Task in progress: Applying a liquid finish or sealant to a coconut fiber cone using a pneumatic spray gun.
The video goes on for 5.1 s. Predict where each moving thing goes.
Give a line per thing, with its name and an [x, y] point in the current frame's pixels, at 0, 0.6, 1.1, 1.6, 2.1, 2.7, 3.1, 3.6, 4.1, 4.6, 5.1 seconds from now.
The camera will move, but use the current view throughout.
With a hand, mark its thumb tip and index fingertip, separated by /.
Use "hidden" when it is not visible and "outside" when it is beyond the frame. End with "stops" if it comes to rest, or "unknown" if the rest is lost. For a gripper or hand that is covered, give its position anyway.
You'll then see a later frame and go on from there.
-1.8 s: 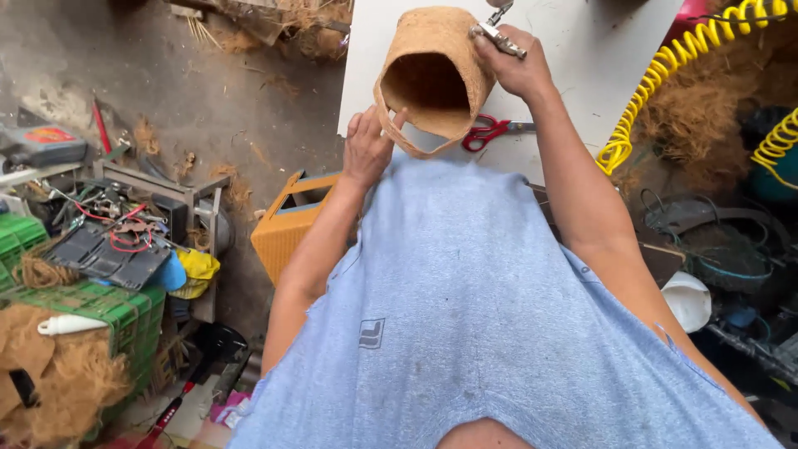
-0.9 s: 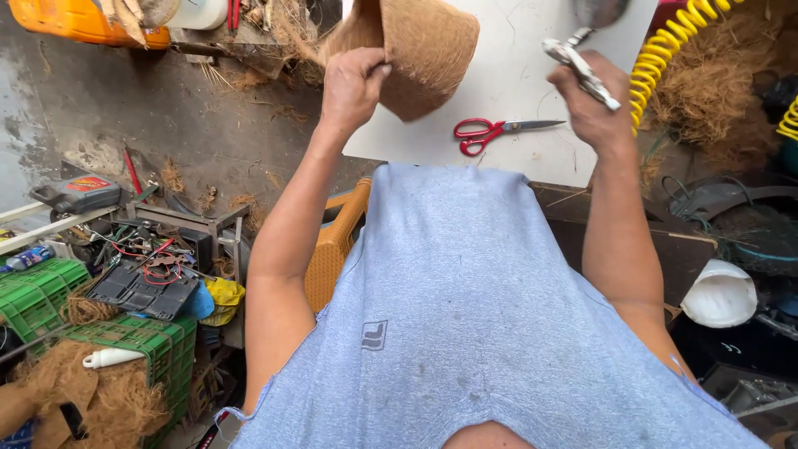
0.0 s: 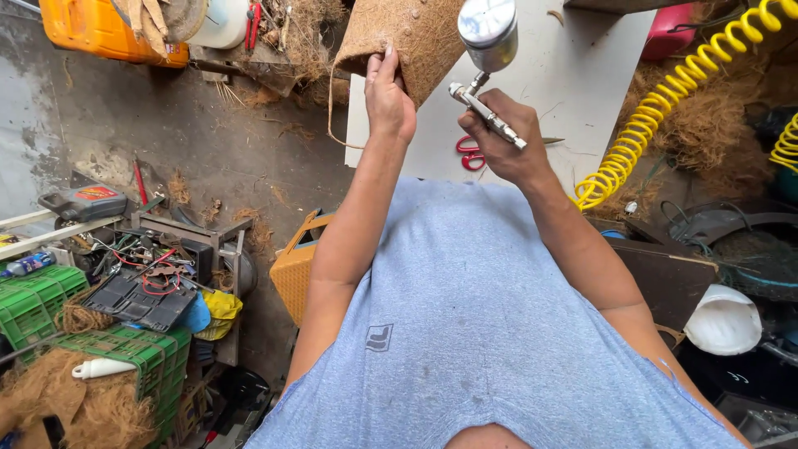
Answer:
coconut fiber cone with strap: [408, 40] [420, 46] [426, 49] [436, 53] [434, 55] [432, 51] [429, 52] [424, 53] [422, 51] [421, 52] [421, 46]
metal pneumatic spray gun: [480, 90] [492, 82] [518, 69] [548, 60] [545, 65] [512, 78] [492, 85] [490, 82] [526, 64] [540, 60] [506, 65]
left hand: [393, 51]/[394, 48] [405, 54]/[407, 54] [403, 56]/[405, 53] [397, 56]/[399, 46] [397, 53]/[398, 44] [407, 53]/[410, 52] [399, 55]/[389, 50] [394, 57]/[384, 53] [391, 54]/[390, 80] [382, 58]/[386, 46] [392, 56]/[411, 66]
right hand: [461, 114]/[474, 120] [469, 99]/[492, 115] [494, 82]/[500, 87] [523, 69]/[534, 82] [521, 77]/[539, 95] [489, 92]/[515, 111] [471, 102]/[503, 119] [468, 97]/[499, 116] [500, 70]/[527, 92] [514, 62]/[539, 86] [481, 80]/[504, 98]

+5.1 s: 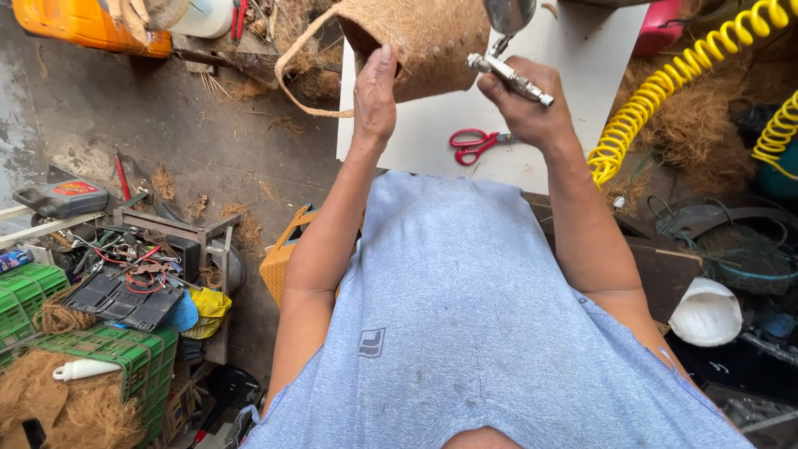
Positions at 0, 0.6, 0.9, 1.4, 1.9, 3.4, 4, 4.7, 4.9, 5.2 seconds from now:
coconut fiber cone with strap: [416, 40] [407, 40] [416, 41] [407, 30] [413, 35] [389, 39] [402, 46] [385, 44] stops
metal pneumatic spray gun: [503, 61] [474, 80] [463, 94] [470, 89] [491, 84] [479, 94] [509, 87] [503, 76] [487, 75] [462, 76]
left hand: [387, 50]/[405, 61] [364, 38]/[381, 34] [379, 44]/[382, 40] [385, 47]/[392, 45] [380, 49]/[389, 48] [337, 44]/[355, 37] [340, 40]/[350, 43] [338, 35]/[333, 43] stops
right hand: [478, 76]/[500, 94] [453, 103]/[481, 120] [445, 117]/[472, 130] [450, 112]/[476, 125] [470, 103]/[500, 119] [450, 109]/[478, 124] [483, 96]/[506, 114] [476, 86]/[497, 104] [461, 87]/[486, 109] [438, 95]/[463, 116]

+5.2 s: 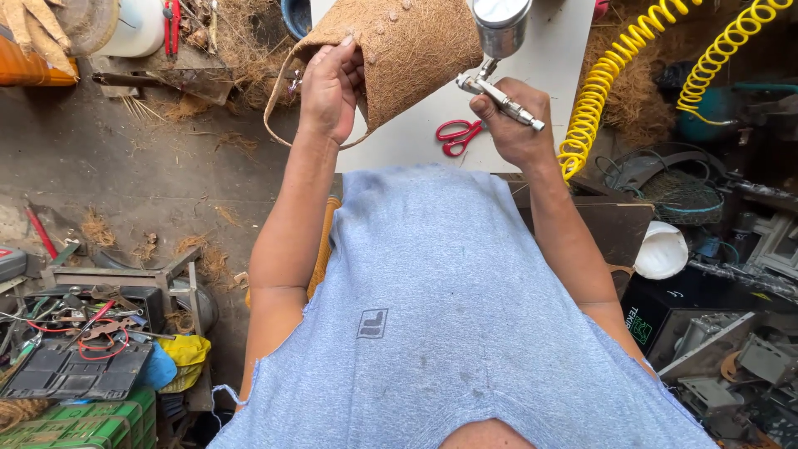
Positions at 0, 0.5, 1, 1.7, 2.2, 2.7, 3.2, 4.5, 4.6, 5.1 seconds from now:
coconut fiber cone with strap: [399, 51] [393, 57] [382, 62] [384, 46] [386, 35] [408, 20] [410, 18] [358, 13] stops
metal pneumatic spray gun: [493, 77] [505, 72] [513, 66] [482, 82] [469, 89] [486, 69] [491, 64] [443, 49] [436, 56] [429, 58]
left hand: [352, 42]/[341, 54] [343, 49]/[334, 58] [319, 47]/[310, 61] [327, 36]/[335, 33] [343, 32]/[354, 25] outside outside [302, 4]/outside stops
right hand: [473, 99]/[492, 116] [483, 88]/[501, 107] [493, 78]/[513, 100] [464, 99]/[491, 119] [453, 108]/[469, 120] [467, 84]/[478, 100] [473, 74]/[483, 92] [425, 72]/[453, 84] [421, 81]/[443, 88] [413, 84]/[437, 90]

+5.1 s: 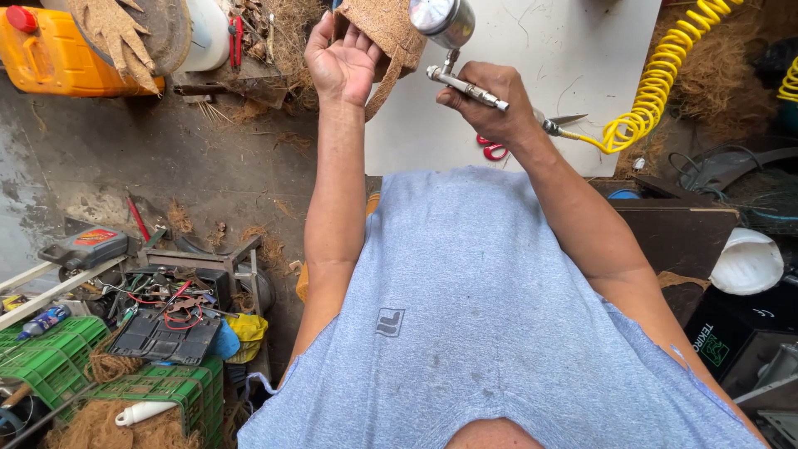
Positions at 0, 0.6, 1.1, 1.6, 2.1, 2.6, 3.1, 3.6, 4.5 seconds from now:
coconut fiber cone with strap: [387, 25] [391, 23] [389, 24] [390, 25] [407, 31] [406, 37] [380, 43] [368, 52] [392, 71]
metal pneumatic spray gun: [453, 67] [480, 42] [489, 25] [507, 11] [481, 40] [446, 38] [445, 35] [469, 52] [452, 70]
left hand: [329, 20]/[343, 9] [328, 21]/[342, 9] [345, 26]/[353, 15] [355, 31]/[354, 24] [367, 44]/[365, 36] [374, 47]/[357, 36] [376, 157]/[370, 157] [415, 123]/[399, 119] [353, 96]/[317, 77]
right hand: [436, 95]/[462, 99] [454, 51]/[493, 68] [461, 31]/[496, 52] [476, 4]/[510, 32] [459, 59]/[470, 50] [429, 64]/[428, 52] [433, 58]/[453, 65] [462, 80]/[464, 76] [441, 94]/[446, 95]

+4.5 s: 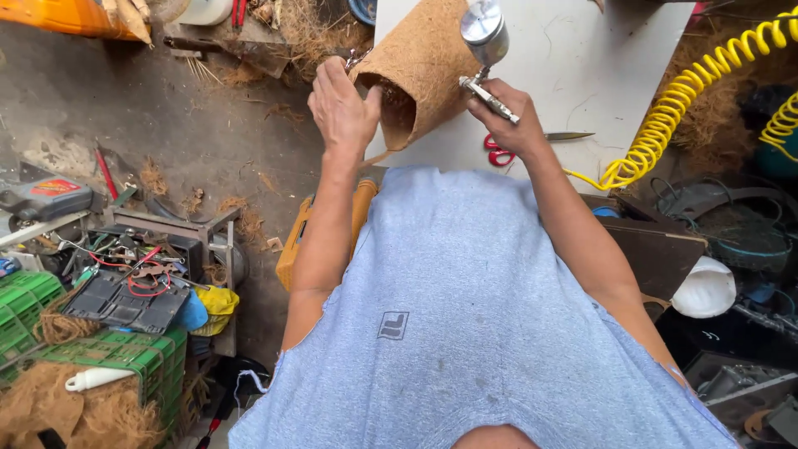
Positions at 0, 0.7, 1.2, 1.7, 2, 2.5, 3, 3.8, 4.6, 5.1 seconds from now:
coconut fiber cone with strap: [420, 69] [416, 54] [357, 33] [408, 51] [411, 57] stops
metal pneumatic spray gun: [484, 79] [532, 92] [505, 103] [475, 115] [474, 109] [477, 99] [490, 88] [507, 75] [527, 65] [536, 60]
left hand: [376, 88]/[342, 64] [362, 74]/[355, 59] [309, 65]/[299, 52] [371, 63]/[363, 46] [382, 71]/[374, 55] [384, 73]/[377, 57] [380, 75]/[373, 60] [377, 80]/[372, 66] [372, 84]/[369, 72] [371, 86]/[368, 75]
right hand: [469, 101]/[473, 102] [515, 116]/[518, 120] unknown

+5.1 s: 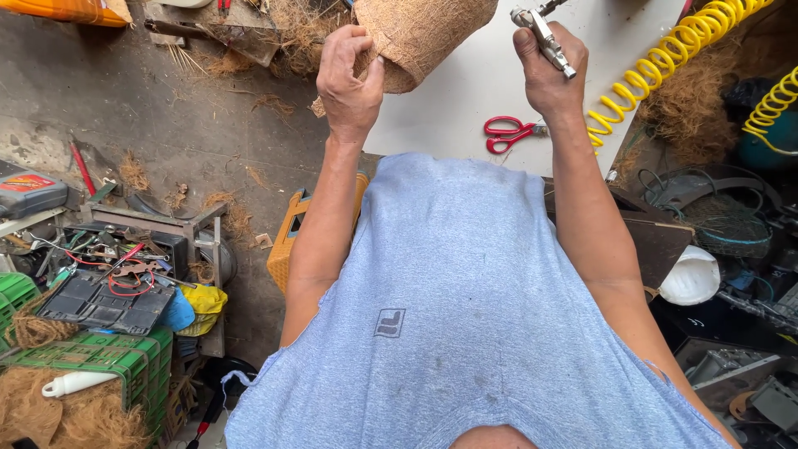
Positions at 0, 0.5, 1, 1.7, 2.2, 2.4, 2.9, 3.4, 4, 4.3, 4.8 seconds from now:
coconut fiber cone with strap: [419, 31] [424, 34] [432, 34] [431, 34] [419, 37] [407, 38] stops
metal pneumatic spray gun: [542, 34] [545, 29] [561, 22] [516, 43] [482, 68] [473, 76] [485, 68] [477, 67] [496, 49] [503, 43] [518, 40]
left hand: [371, 58]/[369, 45] [379, 62]/[378, 49] [384, 65]/[384, 52] [383, 61]/[385, 49] [377, 58]/[378, 45] [372, 50]/[369, 43] [360, 47]/[357, 41] stops
right hand: [519, 29]/[541, 59] [523, 20]/[545, 53] [529, 10]/[550, 46] [490, 49]/[515, 73] [457, 86]/[488, 103] [452, 94]/[486, 111] [462, 83]/[488, 99] [454, 83]/[487, 100] [471, 53]/[498, 75] [479, 43]/[508, 68] [498, 40]/[515, 59]

